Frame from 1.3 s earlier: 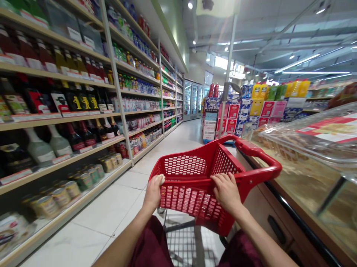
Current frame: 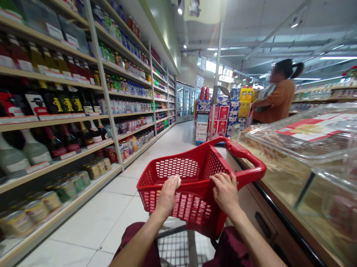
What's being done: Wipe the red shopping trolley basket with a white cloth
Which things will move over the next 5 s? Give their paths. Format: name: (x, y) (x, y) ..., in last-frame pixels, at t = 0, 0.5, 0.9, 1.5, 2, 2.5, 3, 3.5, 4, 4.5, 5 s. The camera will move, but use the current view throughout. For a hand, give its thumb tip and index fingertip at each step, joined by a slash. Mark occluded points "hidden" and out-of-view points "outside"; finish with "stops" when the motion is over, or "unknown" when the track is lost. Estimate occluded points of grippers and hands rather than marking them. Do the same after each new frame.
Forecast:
white cloth: (177, 181) (168, 183) (183, 180) (176, 183) (169, 183) (163, 183) (188, 184) (188, 184) (208, 178) (235, 176) (250, 169)
left hand: (169, 190)/(176, 179) (164, 189)/(171, 179) (175, 189)/(182, 179) (175, 189)/(181, 179) (168, 190)/(175, 179) (160, 190)/(166, 180) (187, 191)/(183, 181) (175, 199)/(176, 183) (176, 201)/(177, 183) (179, 201)/(180, 183) (180, 201)/(180, 183)
right hand: (217, 184)/(209, 178) (217, 185)/(210, 178) (217, 186)/(209, 178) (216, 187)/(209, 179) (215, 188)/(208, 180) (216, 189)/(208, 180) (205, 186)/(200, 177) (191, 187)/(189, 185) (210, 185)/(208, 180) (236, 172)/(231, 169) (252, 170)/(247, 168)

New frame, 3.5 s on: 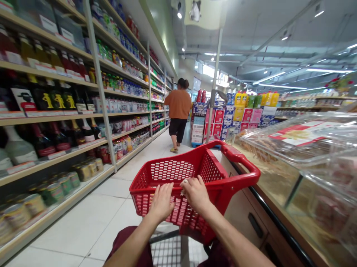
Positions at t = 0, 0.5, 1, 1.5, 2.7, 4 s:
white cloth: (185, 185) (204, 179) (231, 178) (245, 171) (201, 185) (196, 186)
left hand: (171, 201)/(172, 184) (172, 202)/(173, 184) (175, 202)/(177, 184) (176, 202)/(177, 184) stops
right hand: (188, 188)/(186, 186) (207, 186)/(204, 182) (231, 174)/(227, 171) (246, 172)/(242, 170) (213, 182)/(206, 178) (207, 184)/(201, 179)

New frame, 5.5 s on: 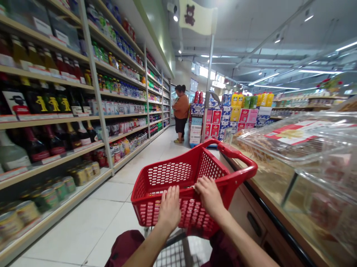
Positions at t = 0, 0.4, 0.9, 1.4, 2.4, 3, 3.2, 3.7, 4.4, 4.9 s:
red shopping trolley: (185, 185) (185, 184) (179, 180) (185, 180) (191, 177) (189, 177) stops
white cloth: (195, 187) (218, 180) (190, 183) (199, 196) (200, 203) (201, 201) (201, 201) (200, 201) (191, 203) (202, 202)
left hand: (178, 206)/(178, 188) (159, 204)/(162, 189) (179, 212)/(177, 188) (186, 223)/(187, 200) (187, 218)/(188, 197) (177, 212)/(185, 194) (177, 212)/(184, 197) (177, 212)/(184, 195) (177, 211)/(184, 199) (176, 213)/(185, 200)
right hand: (206, 186)/(199, 183) (226, 178)/(219, 172) (195, 181)/(189, 178) (200, 195)/(195, 199) (209, 211)/(201, 197) (195, 211)/(186, 199) (207, 208)/(199, 195) (206, 208)/(197, 195) (202, 207)/(194, 196) (209, 205)/(201, 195)

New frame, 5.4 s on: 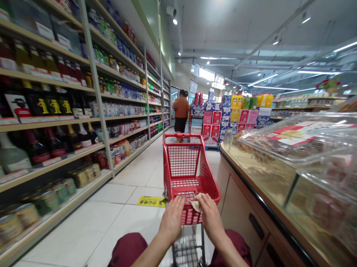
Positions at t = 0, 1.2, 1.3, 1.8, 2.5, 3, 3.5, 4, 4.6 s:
white cloth: (196, 205) (195, 203) (186, 204) (188, 203) (195, 202) (199, 201) (202, 200) (192, 194) (191, 199)
left hand: (176, 217)/(184, 199) (177, 215)/(182, 198) (177, 214)/(183, 198) (179, 213)/(185, 197) (177, 209)/(184, 193) (179, 209)/(185, 195) (180, 212)/(186, 198) (184, 205)/(187, 202) (177, 209)/(185, 197)
right hand: (207, 211)/(198, 197) (203, 210)/(195, 197) (196, 211)/(188, 199) (197, 211)/(188, 199) (201, 206)/(193, 197) unknown

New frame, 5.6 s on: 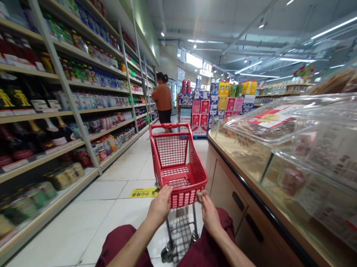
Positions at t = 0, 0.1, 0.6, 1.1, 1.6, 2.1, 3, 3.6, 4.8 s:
white cloth: (200, 195) (197, 205) (187, 194) (190, 193) (198, 185) (177, 197) (173, 213) (187, 186) (182, 190)
left hand: (164, 202)/(173, 189) (165, 202)/(173, 190) (187, 200)/(192, 198) (184, 200)/(190, 194) (168, 203)/(174, 188) (169, 198)/(170, 185) (172, 207)/(177, 202) (161, 196)/(166, 189) (168, 197)/(173, 191)
right hand: (206, 203)/(201, 192) (206, 205)/(200, 193) (195, 201)/(190, 187) (200, 199)/(193, 187) (205, 200)/(197, 191) (187, 201)/(180, 191) (178, 214)/(169, 201) (184, 203)/(177, 200) (190, 195)/(181, 184)

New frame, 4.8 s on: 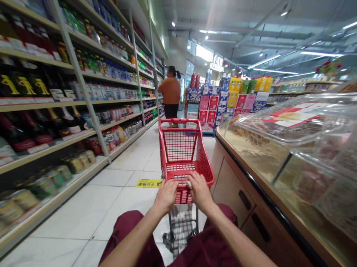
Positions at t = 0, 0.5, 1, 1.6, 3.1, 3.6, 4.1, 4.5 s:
red shopping trolley: (184, 160) (185, 162) (190, 162) (190, 162) (169, 166) (165, 166) stops
white cloth: (189, 183) (203, 184) (196, 187) (212, 180) (203, 180) (194, 176) (199, 175) (214, 173)
left hand: (176, 189)/(181, 184) (174, 189)/(178, 181) (179, 193)/(183, 182) (176, 192)/(181, 181) (167, 186)/(173, 167) (174, 188)/(177, 170) (178, 190)/(180, 171) (182, 192)/(184, 172)
right hand: (198, 189)/(189, 178) (206, 187)/(198, 177) (201, 188)/(194, 180) (212, 187)/(204, 178) (208, 183)/(199, 174) (200, 178)/(194, 169) (205, 180)/(199, 166) (215, 176)/(208, 168)

